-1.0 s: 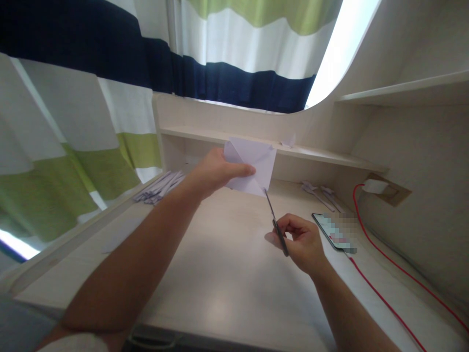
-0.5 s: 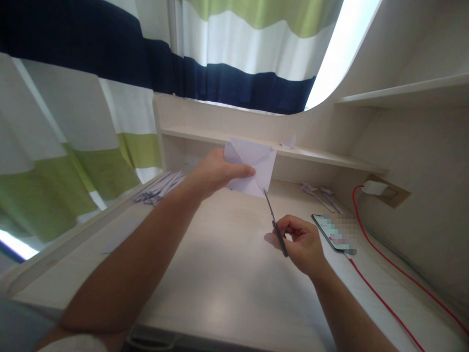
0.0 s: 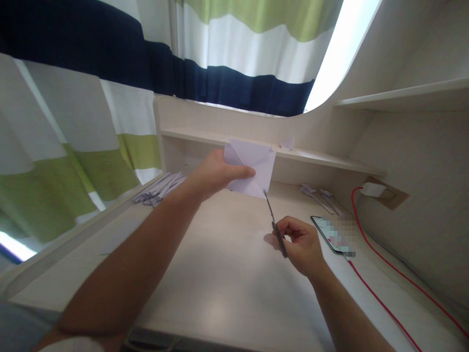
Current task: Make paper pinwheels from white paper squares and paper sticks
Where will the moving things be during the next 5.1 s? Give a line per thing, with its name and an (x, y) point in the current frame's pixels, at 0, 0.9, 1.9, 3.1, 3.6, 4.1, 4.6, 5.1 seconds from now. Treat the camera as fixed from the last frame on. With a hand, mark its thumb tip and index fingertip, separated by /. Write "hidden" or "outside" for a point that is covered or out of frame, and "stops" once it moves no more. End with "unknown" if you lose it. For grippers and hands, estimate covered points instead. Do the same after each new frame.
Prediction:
white paper square with diagonal cuts: (250, 167) (249, 167) (248, 166) (259, 174) (275, 192) stops
gray-handled scissors: (274, 222) (274, 222) (273, 222) (261, 244) (268, 248) stops
left hand: (257, 174)/(253, 165) (257, 174)/(254, 164) (257, 171)/(253, 163) (268, 177)/(264, 168) (282, 196)/(278, 191) (282, 195)/(277, 193) stops
right hand: (262, 237)/(276, 240) (262, 237)/(277, 240) (261, 239)/(276, 240) (264, 248)/(268, 245) (275, 221)/(273, 219) (281, 217)/(283, 213) (278, 217)/(279, 215) (276, 217)/(279, 215)

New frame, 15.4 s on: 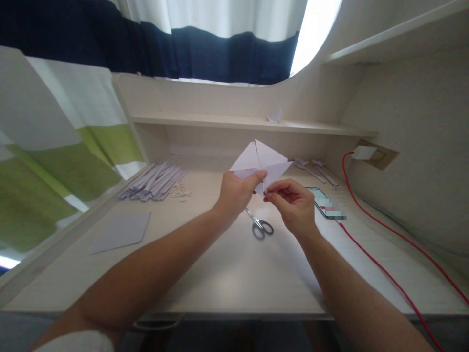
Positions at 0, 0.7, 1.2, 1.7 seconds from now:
right hand: (266, 194)/(270, 191) (269, 195)/(284, 183) (264, 195)/(271, 189) (263, 193)/(267, 189)

